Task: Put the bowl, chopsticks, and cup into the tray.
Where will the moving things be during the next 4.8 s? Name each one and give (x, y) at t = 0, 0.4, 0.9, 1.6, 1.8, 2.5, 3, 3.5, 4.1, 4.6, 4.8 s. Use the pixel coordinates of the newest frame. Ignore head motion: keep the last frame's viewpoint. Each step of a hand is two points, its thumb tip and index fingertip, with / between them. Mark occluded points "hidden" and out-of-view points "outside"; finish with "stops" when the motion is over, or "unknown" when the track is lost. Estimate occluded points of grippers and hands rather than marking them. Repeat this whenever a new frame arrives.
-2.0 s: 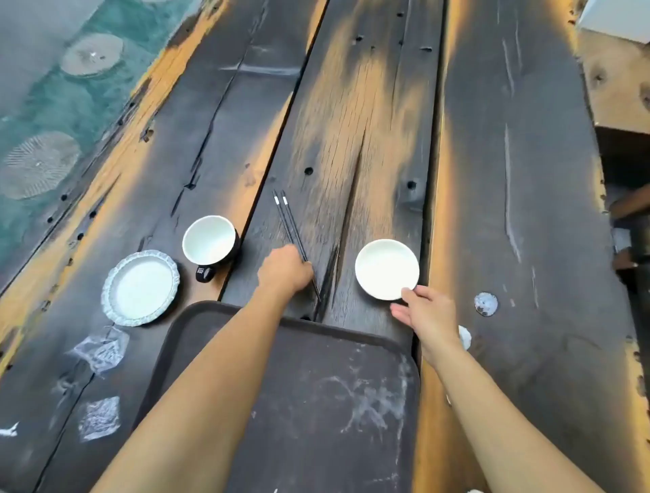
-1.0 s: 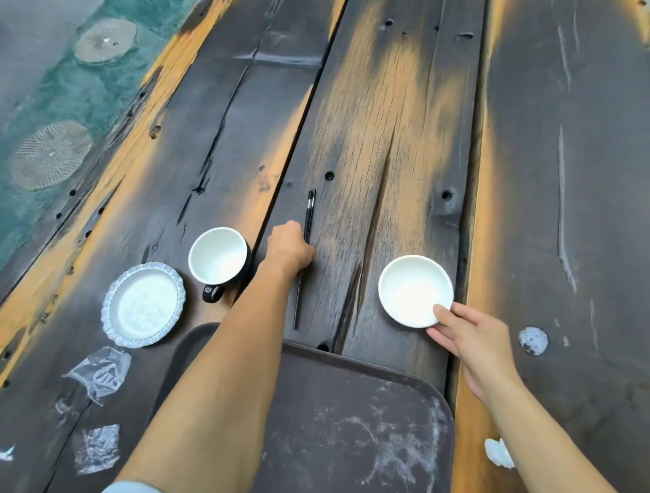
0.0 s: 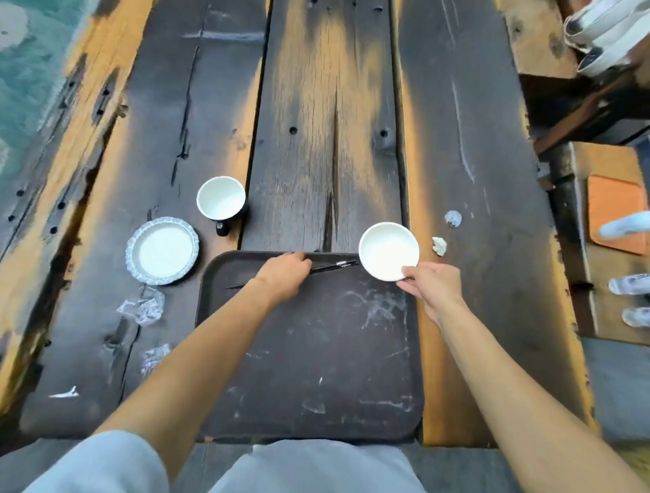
white bowl: (388, 251) (389, 271) (393, 277) (385, 276) stops
black cup with white inside: (221, 200) (221, 200) (221, 200) (221, 200) (221, 200) (221, 200) (223, 203) (218, 201) (223, 213) (260, 276) (270, 294)
saucer with blue patterned rim: (162, 250) (162, 250) (162, 250) (162, 250) (162, 250) (162, 250) (171, 255) (171, 255) (171, 261) (225, 308) (233, 311)
left hand: (290, 274)/(300, 265) (299, 277)/(301, 267) (290, 280)/(303, 274) (291, 279)/(303, 273) (293, 279)/(305, 274) (195, 278)/(193, 270) (138, 269)/(132, 267) (137, 268)/(140, 266) (138, 283)/(139, 281) (197, 335)/(198, 330) (210, 341)/(212, 335)
right hand: (403, 272)/(410, 268) (405, 291)/(408, 287) (406, 296)/(410, 292) (399, 293)/(403, 288) (398, 291)/(404, 287) (324, 250)/(323, 242) (222, 234)/(235, 232) (215, 227)/(213, 234) (221, 243)/(224, 245) (260, 315)/(261, 317) (271, 333)/(269, 337)

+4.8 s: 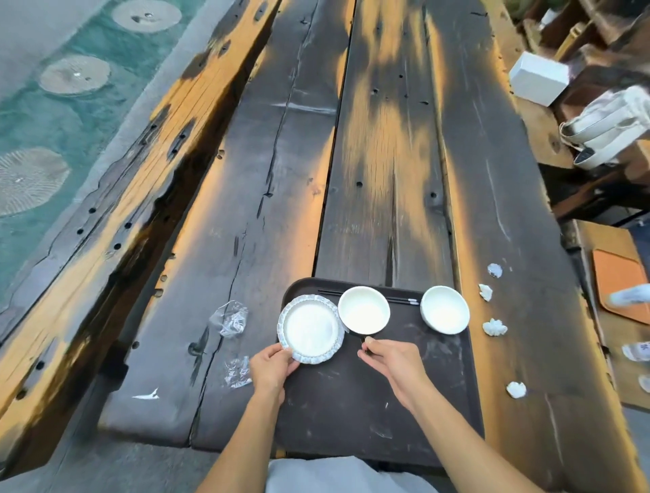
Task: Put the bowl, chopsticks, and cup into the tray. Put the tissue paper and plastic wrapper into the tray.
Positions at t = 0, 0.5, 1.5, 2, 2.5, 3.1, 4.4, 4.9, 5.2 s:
black cup with white inside: (364, 311) (344, 315) (320, 313) stops
small crumpled white tissue: (485, 292) (485, 292) (485, 292) (485, 292) (485, 292) (485, 292) (491, 304) (440, 365) (443, 369)
small crumpled white tissue: (516, 389) (516, 389) (516, 389) (516, 389) (516, 389) (511, 374) hidden hidden hidden
left hand: (292, 353)/(293, 347) (297, 354)/(297, 354) (297, 348)/(296, 346) (300, 352)/(299, 351) (351, 373)/(353, 365) (397, 391)/(394, 340) (394, 378)/(396, 336) (391, 393)/(388, 355) (387, 404)/(384, 367)
right hand: (366, 345)/(363, 349) (341, 348)/(339, 348) (314, 344)/(312, 351) (318, 344)/(318, 346) (442, 370)/(438, 364) (513, 373)/(513, 363) (502, 319)/(493, 313) (456, 398)/(442, 374) (460, 403)/(443, 369)

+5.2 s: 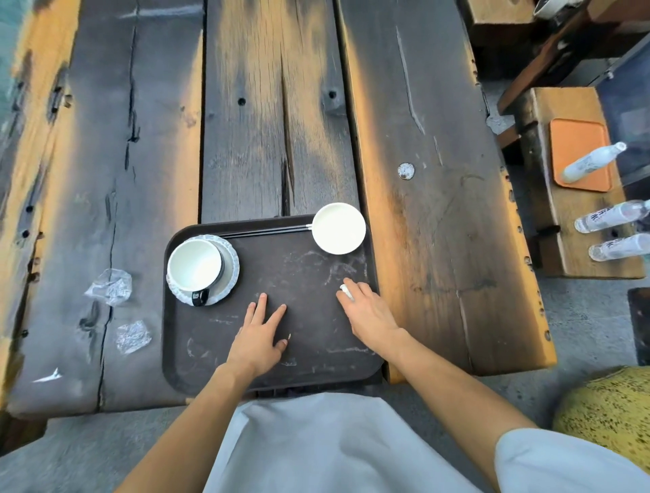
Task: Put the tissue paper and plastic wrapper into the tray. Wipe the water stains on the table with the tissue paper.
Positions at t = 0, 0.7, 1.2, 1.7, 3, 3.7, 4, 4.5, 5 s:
larger crumpled white tissue: (354, 295) (354, 295) (354, 295) (354, 295) (354, 295) (354, 295) (354, 295) (353, 298) (404, 235)
larger clear plastic wrapper: (110, 287) (110, 287) (110, 287) (111, 296) (221, 333) (229, 335) (227, 341) stops
small clear plastic wrapper: (133, 336) (133, 336) (136, 339) (86, 345) (192, 338) (188, 343) (185, 344) (185, 344) hidden
left hand: (284, 337)/(281, 303) (208, 341)/(208, 332) (133, 351)/(126, 328) (79, 352)/(75, 349) (178, 341)/(182, 333) (177, 347)/(173, 334) (166, 341)/(164, 333) (276, 299)/(278, 290) (313, 209)/(314, 204)
right hand: (362, 320)/(344, 291) (291, 330)/(289, 300) (123, 322)/(125, 299) (106, 290)/(87, 272) (226, 341)/(227, 339) (229, 343)/(237, 337) (284, 318)/(287, 313) (357, 303)/(357, 297) (418, 239)/(410, 228)

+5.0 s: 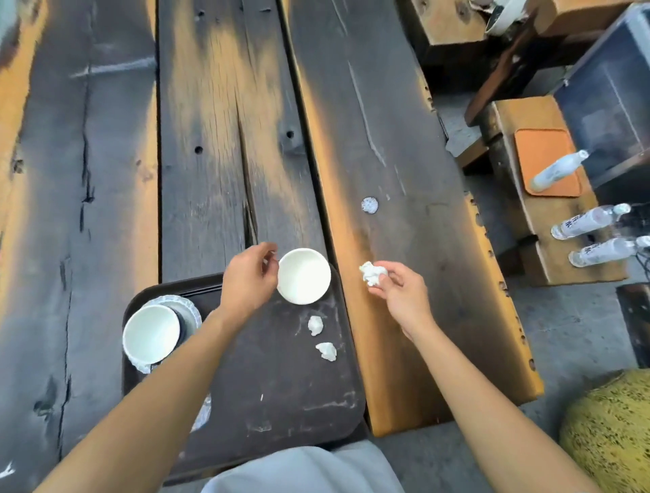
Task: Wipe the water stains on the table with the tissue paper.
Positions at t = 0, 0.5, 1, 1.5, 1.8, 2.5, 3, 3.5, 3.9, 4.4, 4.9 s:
larger crumpled white tissue: (372, 272) (400, 188) (397, 185) (359, 214) (401, 179) (397, 175) (384, 202) (355, 224) (374, 276) (330, 325) (319, 334)
left hand: (272, 258)/(274, 251) (330, 209)/(330, 185) (331, 207)/(333, 183) (331, 207)/(332, 182) (331, 207)/(332, 182) (330, 206)/(332, 181) (331, 205)/(333, 180) (328, 202)/(328, 179) (282, 235)/(281, 213) (275, 363)/(268, 323) (276, 361)/(268, 325)
right hand: (383, 278)/(375, 267) (407, 192)/(403, 183) (408, 191)/(402, 189) (367, 224)/(362, 221) (407, 178)/(405, 171) (403, 175)/(396, 171) (394, 207)/(386, 201) (360, 224)/(353, 221) (375, 278)/(368, 273) (330, 324)/(324, 322) (330, 328)/(322, 327)

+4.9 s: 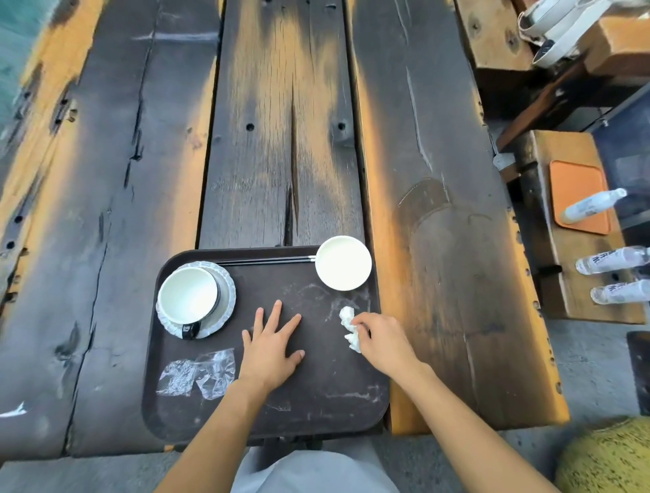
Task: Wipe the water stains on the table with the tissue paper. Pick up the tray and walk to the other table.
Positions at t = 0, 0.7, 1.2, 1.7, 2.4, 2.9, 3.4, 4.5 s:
dark brown tray: (266, 341) (266, 341) (295, 335) (287, 332) (252, 349) (193, 392) outside outside
larger crumpled white tissue: (353, 327) (338, 332) stops
left hand: (302, 350)/(297, 312) (113, 349)/(117, 341) (151, 339)/(153, 341) (154, 339)/(149, 349) (55, 400)/(61, 407) outside outside unknown
right hand: (362, 324)/(353, 322) (376, 323)/(379, 316) (371, 321)/(380, 318) (375, 319)/(380, 316) (338, 317)/(342, 315) (244, 328)/(254, 319) (128, 450)/(145, 428) outside

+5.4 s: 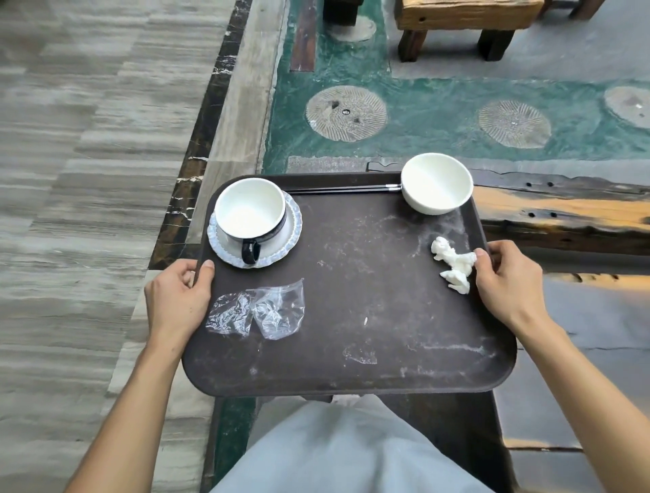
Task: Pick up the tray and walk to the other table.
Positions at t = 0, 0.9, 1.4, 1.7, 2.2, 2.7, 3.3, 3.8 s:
dark brown tray: (347, 280) (319, 137) (308, 84) (320, 58) (343, 12) outside outside outside
left hand: (208, 261)/(206, 275) (213, 114)/(210, 128) (214, 62)/(212, 75) (235, 40)/(233, 50) (265, 0)/(262, 11) outside outside outside
right hand: (482, 249)/(484, 250) (425, 120)/(429, 127) (401, 68)/(408, 77) (406, 41)/(410, 49) outside/(420, 3) outside outside outside

